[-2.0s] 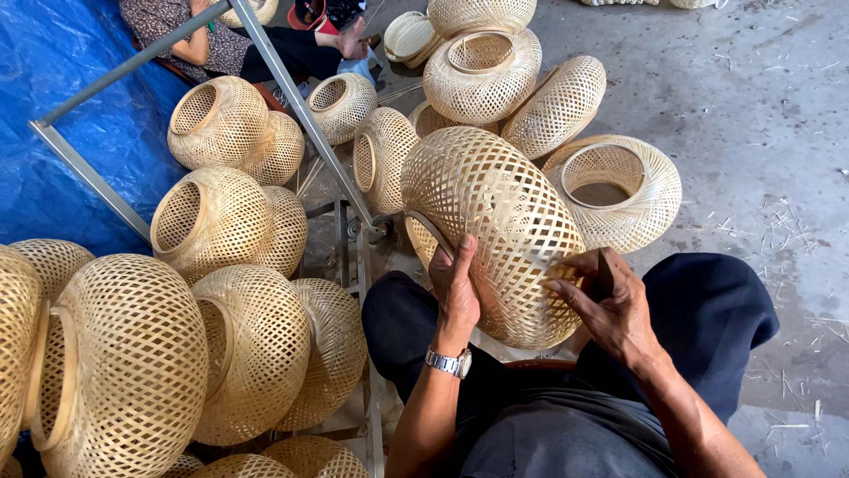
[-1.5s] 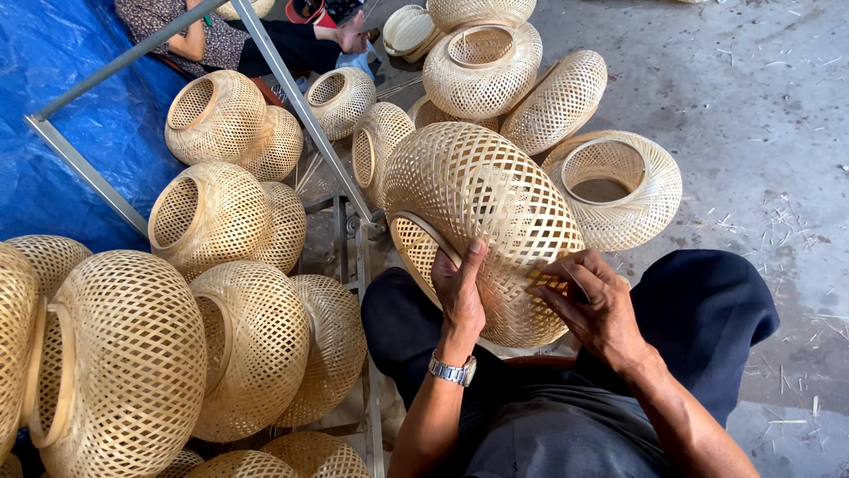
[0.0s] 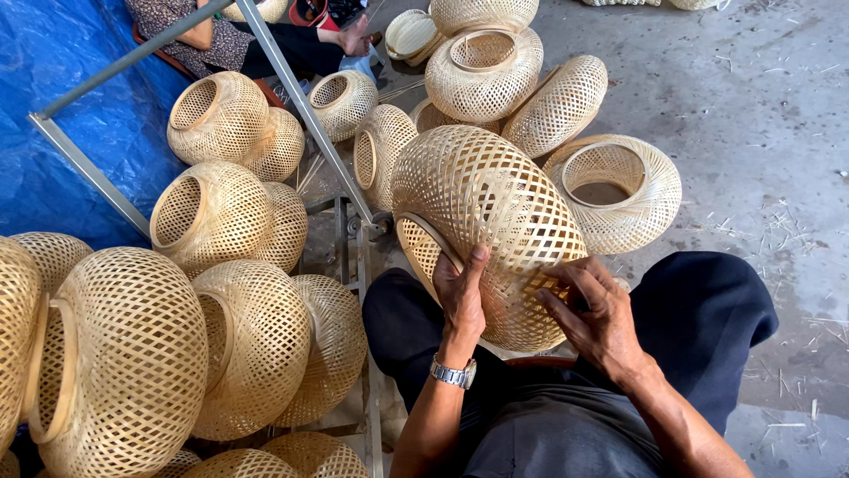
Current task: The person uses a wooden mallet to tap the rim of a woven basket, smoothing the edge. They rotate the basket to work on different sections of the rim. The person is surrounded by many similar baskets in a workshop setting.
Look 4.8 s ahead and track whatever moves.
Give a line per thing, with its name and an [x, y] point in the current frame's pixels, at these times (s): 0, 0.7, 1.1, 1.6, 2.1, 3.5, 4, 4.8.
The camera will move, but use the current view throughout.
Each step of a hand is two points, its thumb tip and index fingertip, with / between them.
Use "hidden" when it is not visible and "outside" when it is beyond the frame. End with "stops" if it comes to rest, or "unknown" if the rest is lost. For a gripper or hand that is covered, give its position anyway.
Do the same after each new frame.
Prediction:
round woven bamboo basket: [490, 236] [484, 237] [481, 236] [478, 231] [448, 197] [421, 256] [423, 259] [440, 254]
knife with wooden handle: [576, 297] [635, 295] [588, 300] [574, 297] [604, 281] [553, 293] [570, 291] [579, 301]
left hand: [480, 250]/[476, 239] [430, 246]/[442, 242] [436, 251]/[446, 233] [457, 259]/[455, 238] [450, 252]/[444, 232] [450, 285]/[420, 289] [485, 338]/[449, 320] [447, 185]/[444, 176]
right hand: [539, 299]/[545, 271] [595, 274]/[601, 256] [554, 294]/[554, 275] [541, 293]/[543, 273] [555, 273]/[570, 235] [524, 304]/[513, 266] [547, 275]/[538, 247] [555, 294]/[551, 269]

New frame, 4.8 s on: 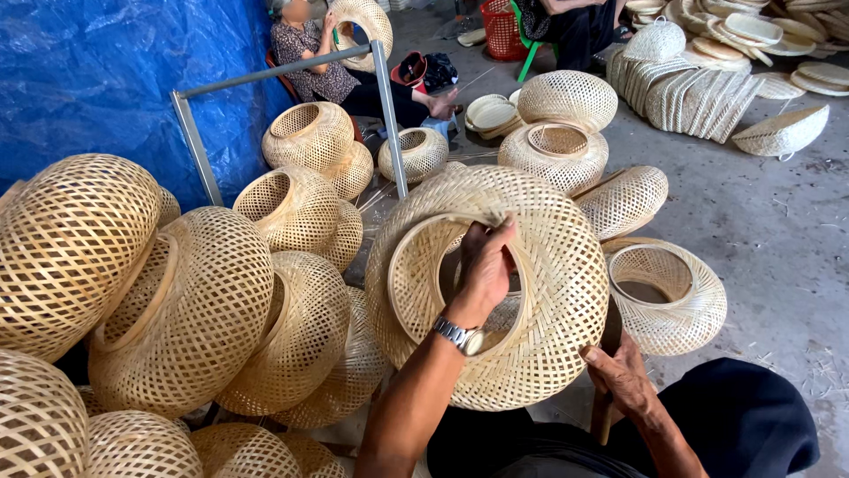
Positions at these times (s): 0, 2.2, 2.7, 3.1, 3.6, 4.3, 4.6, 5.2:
round woven bamboo basket: [487, 285] [525, 309] [531, 321] [533, 319] [544, 296] [581, 282] [576, 288] [523, 233]
knife with wooden handle: [606, 361] [593, 374] [620, 379] [625, 353] [636, 334] [668, 344] [661, 353] [615, 392]
left hand: [512, 224]/[508, 218] [496, 337]/[488, 316] [485, 319]/[500, 312] [497, 304]/[511, 302] [504, 291]/[512, 297] [496, 242]/[528, 247] [500, 231]/[526, 241] [470, 196]/[487, 190]
right hand: [586, 348]/[583, 327] [605, 363]/[593, 367] [600, 365]/[587, 367] [611, 333]/[597, 335] [624, 306]/[603, 312] [655, 326]/[643, 342] [649, 338]/[641, 361] [604, 369]/[590, 372]

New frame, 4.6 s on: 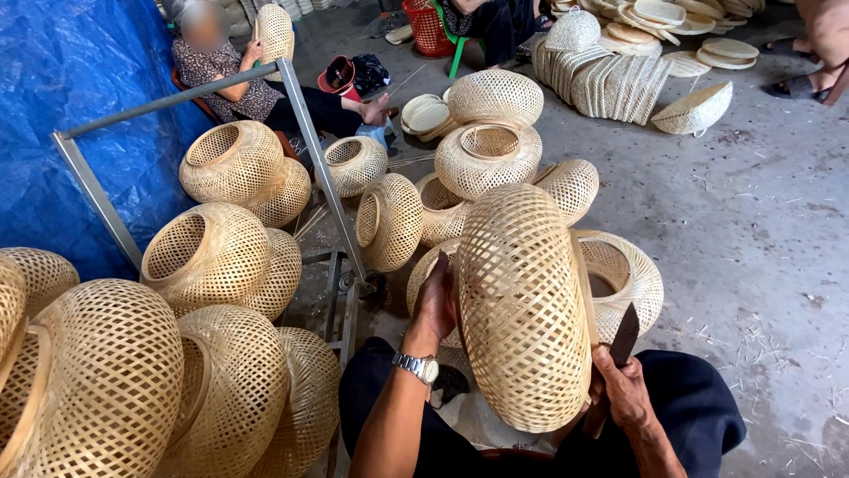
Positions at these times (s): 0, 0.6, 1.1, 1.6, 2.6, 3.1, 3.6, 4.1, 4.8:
round woven bamboo basket: [523, 307] [463, 256] [441, 221] [466, 258] [500, 306] [506, 318] [516, 324] [516, 326] [510, 321]
knife with wooden handle: [612, 365] [573, 405] [578, 403] [571, 337] [580, 351] [609, 350] [570, 347] [577, 354] [579, 354]
left hand: [440, 255]/[468, 262] [404, 222]/[422, 213] [360, 184]/[378, 174] [385, 209]/[402, 198] [433, 286]/[459, 280] [450, 283]/[467, 285] [465, 284]/[481, 287] [466, 286]/[482, 291] [463, 291]/[475, 303]
right hand: [599, 351]/[593, 375] [560, 383]/[548, 385] [567, 372]/[553, 367] [553, 319]/[546, 292] [568, 316]/[560, 334] [576, 339]/[574, 327] [552, 361]/[544, 331] [556, 363]/[548, 335] [547, 380]/[540, 340]

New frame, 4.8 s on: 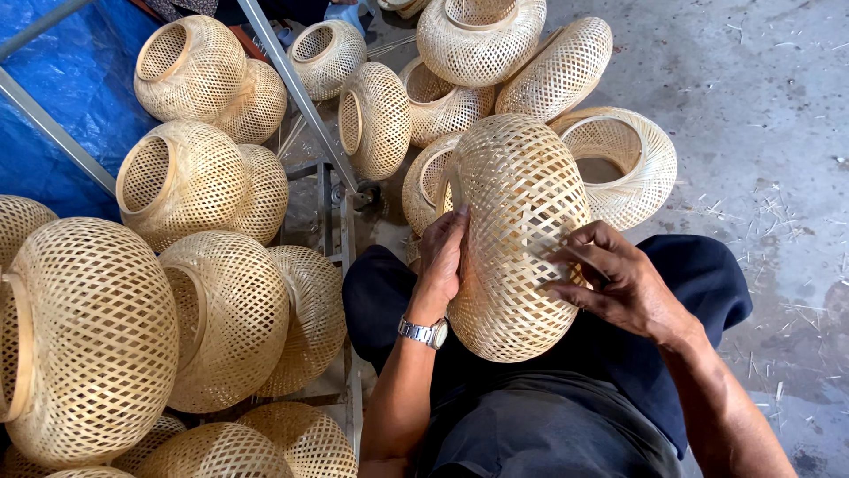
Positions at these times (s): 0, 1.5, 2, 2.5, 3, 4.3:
knife with wooden handle: [592, 271] [598, 285] [616, 277] [599, 285] [566, 281] [653, 285]
left hand: [461, 209]/[475, 222] [446, 224]/[461, 222] [447, 232]/[463, 241] [458, 241]/[470, 245] [465, 236]/[473, 253] [472, 241]/[470, 256]
right hand: [555, 300]/[547, 258] [552, 303]/[555, 271] [563, 289]/[568, 273] [569, 286]/[561, 260] [567, 302]/[543, 263] [645, 251]/[612, 243]

